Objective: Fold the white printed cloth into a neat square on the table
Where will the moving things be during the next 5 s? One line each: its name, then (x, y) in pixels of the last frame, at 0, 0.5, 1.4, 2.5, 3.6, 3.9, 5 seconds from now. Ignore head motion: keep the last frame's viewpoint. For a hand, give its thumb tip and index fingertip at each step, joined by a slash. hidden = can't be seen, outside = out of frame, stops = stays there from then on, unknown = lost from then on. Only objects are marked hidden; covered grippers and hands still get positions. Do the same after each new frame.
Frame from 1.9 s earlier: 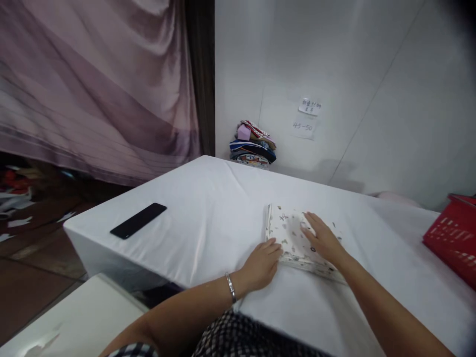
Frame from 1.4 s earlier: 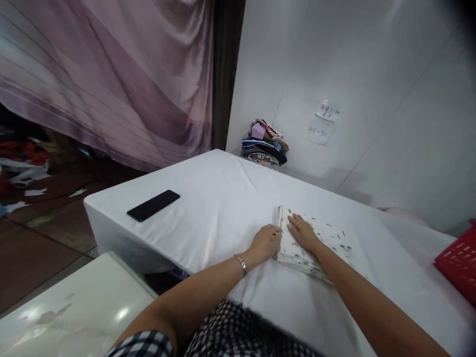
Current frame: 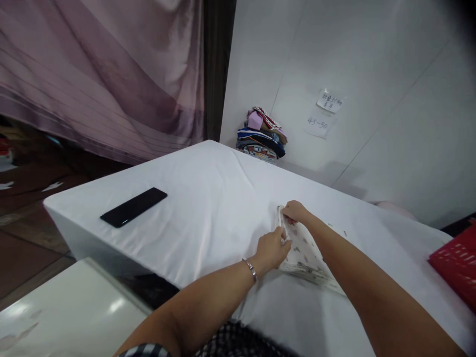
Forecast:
white printed cloth: (309, 248) (308, 247) (320, 245) (323, 247) (324, 245) (323, 244) (328, 246)
left hand: (289, 242)/(284, 238) (289, 242)/(285, 240) (290, 246)/(287, 239) (285, 244)/(283, 239) (307, 263)/(308, 261) (307, 264)/(308, 260) (311, 269)/(307, 266)

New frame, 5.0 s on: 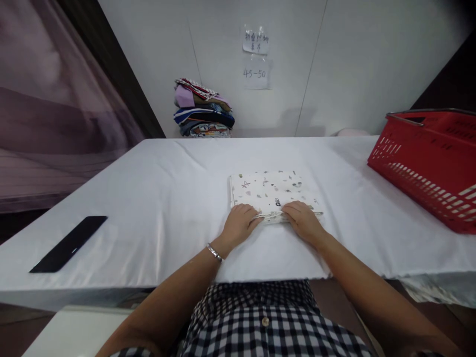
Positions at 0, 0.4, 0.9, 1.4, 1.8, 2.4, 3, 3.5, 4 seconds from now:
left hand: (260, 219)/(260, 217) (258, 220)/(261, 216) (248, 223)/(254, 217) (248, 223)/(253, 217) (248, 223)/(253, 217) (247, 222)/(252, 219) (239, 216)/(238, 208) (243, 216)/(237, 203) (255, 231)/(255, 231)
right hand: (286, 214)/(279, 212) (288, 218)/(280, 213) (325, 206)/(321, 209) (316, 202)/(318, 210) (316, 214)/(314, 202) (321, 213)/(317, 208) (316, 205)/(315, 198) (306, 195)/(309, 194) (278, 221)/(272, 217)

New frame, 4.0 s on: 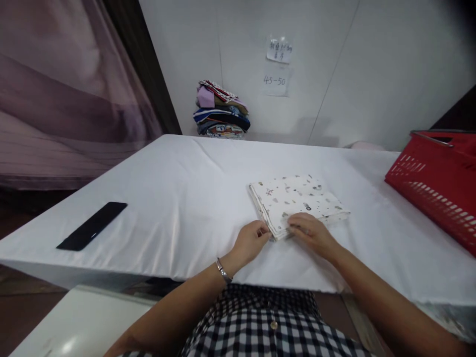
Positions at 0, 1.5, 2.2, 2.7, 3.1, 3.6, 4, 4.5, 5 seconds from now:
left hand: (268, 234)/(268, 234) (275, 234)/(274, 238) (274, 237)/(276, 241) (276, 235)/(281, 236) (275, 238)/(280, 237) (272, 234)/(274, 243) (271, 233)/(273, 242) (253, 203)/(250, 196) (248, 187)/(254, 182)
right hand: (293, 227)/(287, 223) (285, 230)/(279, 227) (284, 232)/(278, 230) (281, 235)/(279, 230) (283, 231)/(281, 231) (286, 234)/(279, 232) (281, 243)/(275, 233) (282, 240)/(273, 233) (278, 235)/(269, 228)

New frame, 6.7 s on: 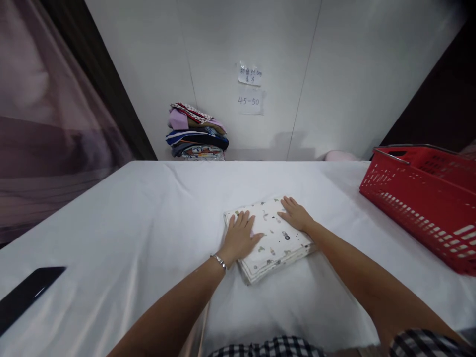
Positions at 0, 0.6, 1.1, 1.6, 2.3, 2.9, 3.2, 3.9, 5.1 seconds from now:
white printed cloth: (269, 234) (276, 235) (273, 247) (272, 248) (272, 242) (257, 236) (258, 243) stops
left hand: (262, 235)/(255, 218) (251, 231)/(239, 214) (238, 234)/(223, 218) (241, 222)/(234, 204) (237, 213)/(240, 205) (213, 260)/(227, 251) (209, 283)/(221, 270) (243, 253)/(241, 234) (246, 224)/(243, 210)
right hand: (279, 214)/(281, 202) (302, 221)/(306, 208) (310, 245)/(317, 233) (296, 224)/(290, 213) (303, 221)/(293, 216) (306, 248)/(288, 242) (313, 273)/(294, 261) (273, 264)/(265, 242) (266, 225)/(262, 210)

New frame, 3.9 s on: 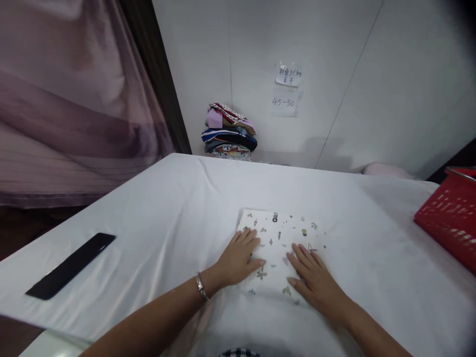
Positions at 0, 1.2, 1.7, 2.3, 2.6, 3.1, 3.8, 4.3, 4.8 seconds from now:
white printed cloth: (281, 253) (280, 257) (280, 257) (280, 257) (280, 257) (281, 259) (302, 264) (305, 263) (289, 229)
left hand: (262, 261)/(262, 239) (268, 230)/(266, 215) (269, 234)/(264, 215) (269, 232)/(264, 214) (271, 246)/(266, 222) (266, 254)/(264, 232) (280, 340)/(302, 322) (258, 230)/(254, 220) (254, 233)/(251, 225)
right hand: (293, 282)/(286, 255) (289, 235)/(287, 218) (282, 238)/(282, 221) (295, 233)/(301, 219) (296, 266)/(302, 242) (304, 276)/(305, 251) (369, 274)/(350, 253) (360, 269)/(378, 257) (318, 214)/(328, 199)

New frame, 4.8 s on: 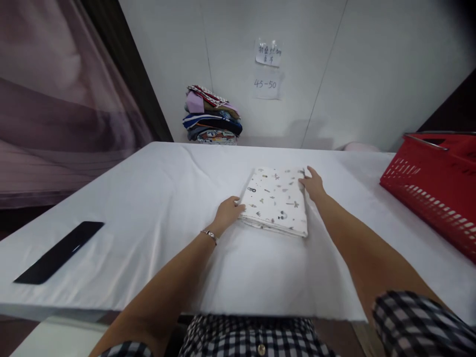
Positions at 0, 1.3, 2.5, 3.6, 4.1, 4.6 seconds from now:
left hand: (244, 206)/(241, 200) (271, 217)/(274, 216) (273, 217)/(274, 218) (276, 221)/(276, 217) (278, 216)/(276, 217) (277, 216)/(276, 218)
right hand: (301, 184)/(308, 172) (304, 223)/(297, 219) (301, 226)/(295, 220) (306, 223)/(298, 219) (301, 228)/(296, 220) (304, 225)/(299, 218)

